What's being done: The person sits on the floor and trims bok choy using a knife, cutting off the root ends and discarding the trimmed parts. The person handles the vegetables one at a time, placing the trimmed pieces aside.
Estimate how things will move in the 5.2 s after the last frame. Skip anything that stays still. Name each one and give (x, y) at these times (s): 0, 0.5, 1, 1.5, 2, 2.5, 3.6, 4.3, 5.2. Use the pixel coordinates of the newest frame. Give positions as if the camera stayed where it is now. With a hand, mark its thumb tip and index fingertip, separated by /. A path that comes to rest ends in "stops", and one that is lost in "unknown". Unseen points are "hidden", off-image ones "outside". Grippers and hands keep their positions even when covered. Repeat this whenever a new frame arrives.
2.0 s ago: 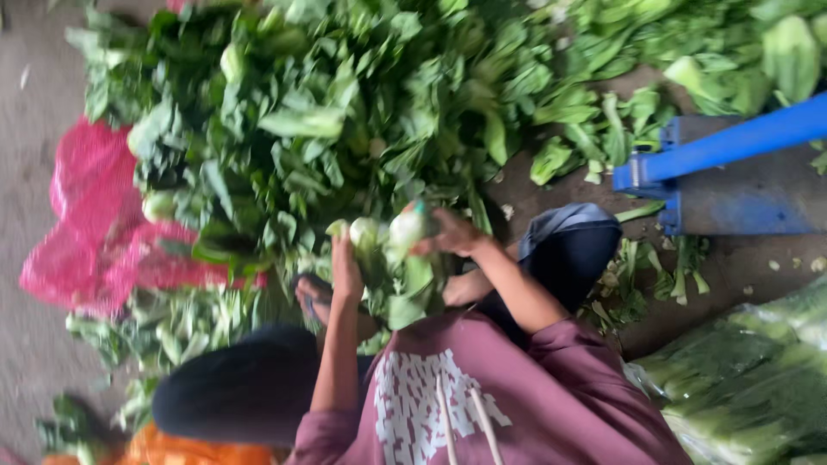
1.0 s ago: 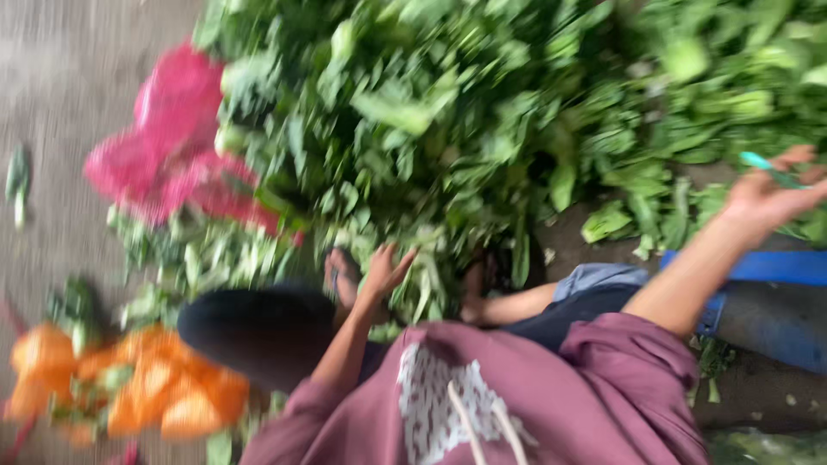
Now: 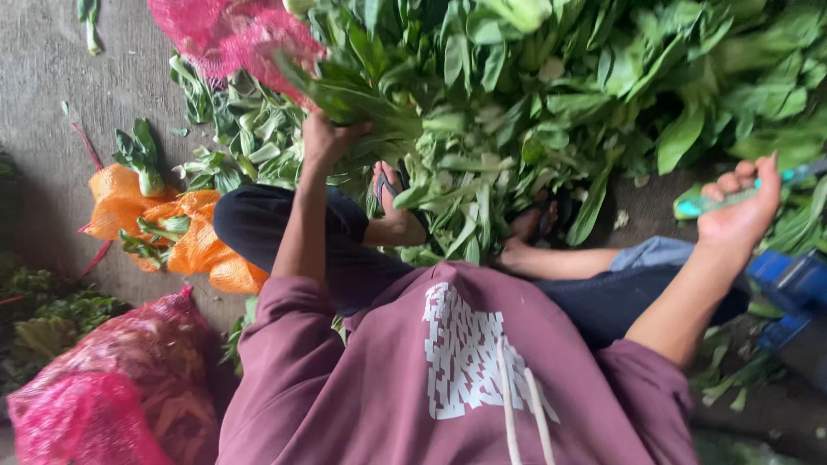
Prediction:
knife with teal handle: (756, 189) (763, 188) (622, 184) (537, 199) (478, 208) (589, 187) (516, 175) (595, 154) (532, 177)
bunch of bok choy: (362, 101) (446, 167) (431, 161) (415, 163) stops
slender bok choy head: hidden hidden hidden (452, 182) (459, 200) (462, 182) (479, 198) (536, 185) (522, 192)
bok choy head: hidden hidden hidden hidden hidden hidden hidden (442, 105) (460, 186)
left hand: (372, 126)/(360, 110) (419, 141)/(422, 148) (468, 213)/(491, 183) (458, 192)/(460, 155) (465, 227)/(466, 196) (452, 162)/(456, 173) (486, 219)/(475, 183) (450, 107)/(445, 81) (469, 198)/(463, 170)
right hand: (784, 147)/(768, 157) (747, 170)/(741, 174) (611, 183)/(596, 183) (530, 206)/(520, 206) (503, 189)/(505, 205) (549, 188)/(551, 189) (482, 193)/(483, 190) (559, 167)/(570, 148) (501, 197)/(533, 174)

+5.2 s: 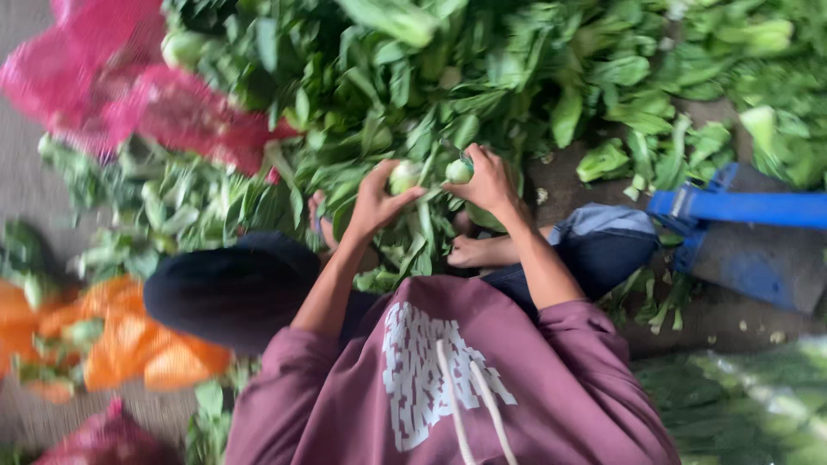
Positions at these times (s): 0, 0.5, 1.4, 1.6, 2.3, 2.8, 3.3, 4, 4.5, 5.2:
knife with teal handle: (465, 160) (442, 209) (702, 97) (797, 53) (435, 179) (444, 182) (474, 159) (543, 149) (454, 169) (438, 167)
slender bok choy head: (460, 176) (418, 228) (679, 12) hidden hidden hidden hidden hidden hidden hidden
bok choy head: (404, 183) (395, 202) hidden hidden hidden hidden hidden hidden hidden hidden
large bok choy head: hidden hidden (376, 161) (391, 153) (416, 164) (421, 171) (446, 188) (480, 202) (454, 194) (453, 192)
bok choy head: hidden hidden hidden hidden hidden hidden hidden (390, 156) (402, 162) (412, 192)
left hand: (417, 192)/(402, 168) (394, 179)/(397, 169) (385, 168)/(378, 138) (403, 176)/(383, 119) (436, 188)/(407, 141) (439, 199)/(414, 148) (436, 176)/(430, 148) (409, 159)/(378, 132) (425, 189)/(391, 132) (427, 224)/(414, 176)
right hand: (442, 185)/(465, 157) (416, 231)/(420, 203) (723, 82)/(709, 70) outside (453, 158)/(462, 179) (461, 164)/(468, 185) (452, 191)/(476, 151) (545, 199)/(512, 165) (448, 217)/(463, 166) (449, 216)/(459, 171)

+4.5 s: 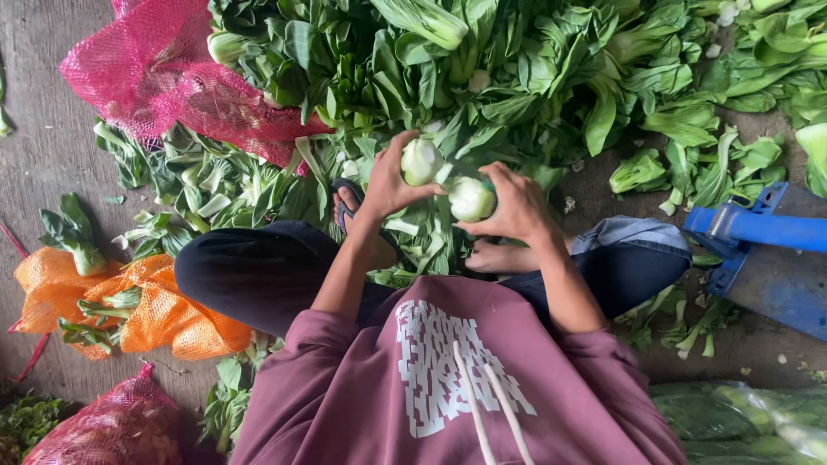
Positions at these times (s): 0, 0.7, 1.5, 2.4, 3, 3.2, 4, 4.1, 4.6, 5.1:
knife with teal handle: (472, 174) (457, 172) (460, 174) (519, 167) (529, 117) (500, 139) (474, 247) (564, 227) (708, 153) (681, 129)
large bok choy head: (470, 200) (470, 197) (441, 233) (492, 209) (492, 173) (463, 187) (456, 168) (580, 124) hidden hidden
bok choy head: (420, 164) (427, 195) (418, 186) (450, 200) (433, 191) (430, 201) hidden hidden hidden hidden
left hand: (441, 192)/(411, 134) (440, 229)/(431, 179) (408, 159)/(421, 163) (300, 147)/(261, 150) (443, 185)/(443, 150) (439, 180)/(439, 150) (365, 174)/(404, 183) (371, 176)/(393, 178) (415, 107)/(370, 39) (395, 136)/(380, 130)
right hand: (463, 223)/(482, 172) (464, 222)/(478, 176) (458, 234)/(434, 185) (500, 242)/(487, 180) (487, 155)/(493, 136) (471, 165)/(480, 146) (473, 223)/(475, 218) (603, 179)/(590, 171) (739, 136)/(711, 136) (704, 104)/(687, 107)

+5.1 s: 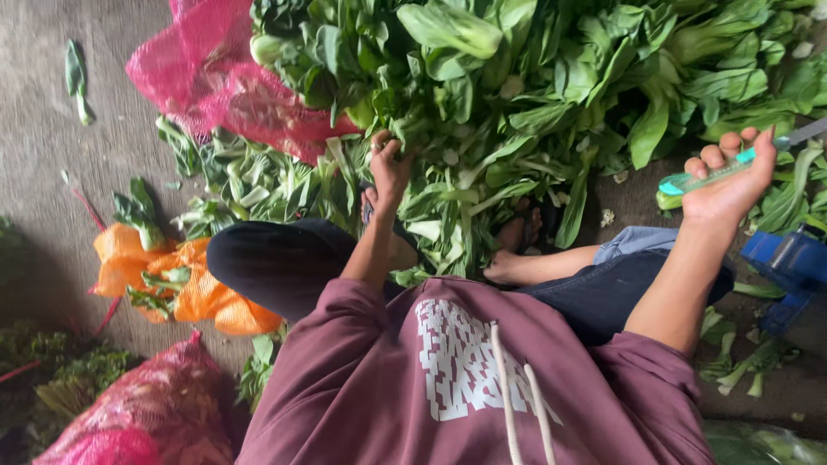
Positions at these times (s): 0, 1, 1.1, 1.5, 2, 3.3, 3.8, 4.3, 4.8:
knife with teal handle: (743, 158) (456, 153) (480, 163) (504, 202) (488, 219) (598, 177) (567, 215) (485, 228) (569, 195)
bunch of small bok choy: (403, 132) (408, 196) (404, 196) (393, 200) stops
bok choy head: hidden (431, 146) (439, 149) (452, 165) (470, 203) (545, 207) (546, 229) (504, 245) (547, 227)
bok choy head: hidden hidden hidden hidden hidden (468, 185) (476, 208) (475, 213) (466, 210)
left hand: (418, 147)/(403, 140) (453, 260)/(447, 231) (449, 268)/(439, 262) (459, 186)/(450, 142) (488, 233)/(479, 197) (477, 193)/(467, 166) (488, 227)/(488, 184) (489, 248)/(483, 201) (476, 224)/(477, 192)
right hand: (775, 131)/(754, 132) (430, 172)/(448, 149) (447, 182)/(456, 160) (473, 221)/(480, 188) (514, 199)/(520, 219) (563, 205)/(576, 174) (527, 241)/(555, 210) (507, 259)/(511, 224) (536, 244)/(539, 205)

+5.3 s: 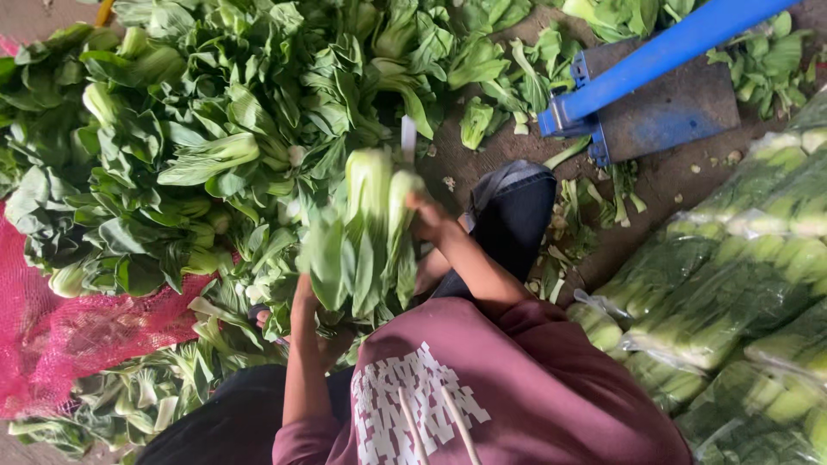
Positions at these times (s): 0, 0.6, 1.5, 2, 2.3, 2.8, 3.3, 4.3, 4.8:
knife with teal handle: (408, 145) outside (314, 240) (341, 200) (374, 123) (345, 195) (333, 209) (307, 238) (338, 195)
leafy bok choy head: hidden (322, 261) (302, 246) (331, 216) (382, 191) (360, 244) hidden hidden hidden
small bok choy head: hidden hidden hidden hidden hidden hidden (267, 285) (276, 264) (287, 263)
left hand: (314, 248)/(332, 236) (342, 267)/(305, 260) (330, 253)/(297, 237) (315, 220)/(321, 207) (268, 266)/(254, 284) (280, 240)/(295, 229) (265, 263)/(240, 290) (299, 264)/(294, 253) (306, 269)/(303, 250)
right hand: (410, 193)/(380, 187) outside (318, 213)/(342, 221) (338, 234)/(330, 199) (389, 183)/(377, 166) (360, 230)/(346, 210) unknown

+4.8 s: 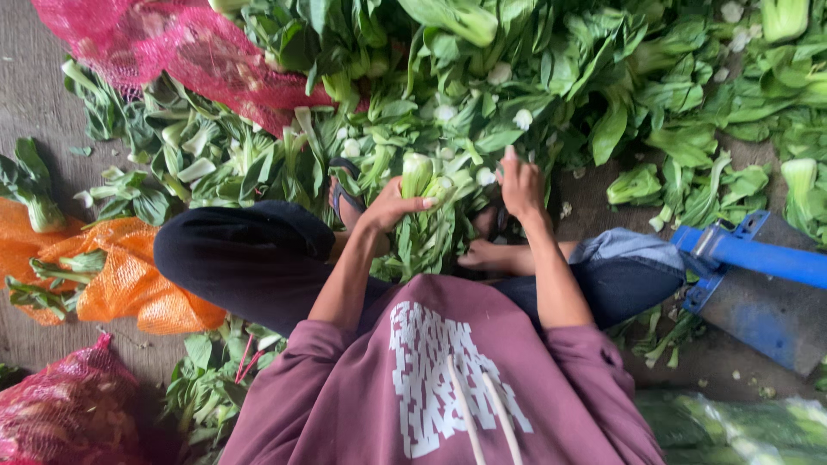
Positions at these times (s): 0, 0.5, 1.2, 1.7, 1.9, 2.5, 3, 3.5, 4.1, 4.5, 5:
knife with teal handle: (504, 168) (539, 155) (448, 190) (519, 164) (478, 175) (493, 171) (596, 162) (502, 184) (460, 179) (537, 172) (542, 169)
small bok choy head: (416, 181) (504, 177) (466, 209) (496, 222) (463, 208) (479, 223) (534, 216) (495, 194) (473, 204) (521, 194) (513, 190)
small bok choy head: hidden (387, 162) (434, 186) (426, 175) (436, 196) (460, 216) (527, 188) (480, 180) (498, 180) (508, 181) (505, 169)
small bok choy head: hidden hidden hidden hidden hidden hidden hidden (437, 155) (441, 183) (416, 160) (399, 166)
left hand: (428, 201)/(434, 182) (415, 174)/(404, 163) (449, 203)/(434, 177) (433, 181)/(417, 164) (438, 183)/(424, 179) (440, 187)/(437, 184) (377, 120)/(397, 141) (446, 167)/(435, 139) (442, 184)/(442, 173) (413, 169)/(402, 149) (402, 157)/(394, 145)
right hand: (510, 149)/(499, 179) (495, 180)/(509, 161) (454, 216)/(465, 191) (483, 199)/(491, 189) (450, 211)/(461, 194) (481, 207)/(467, 178) (569, 201)/(557, 166) (476, 194)/(488, 161) (464, 206)/(470, 173) (501, 191)/(518, 164) (494, 184)/(513, 156)

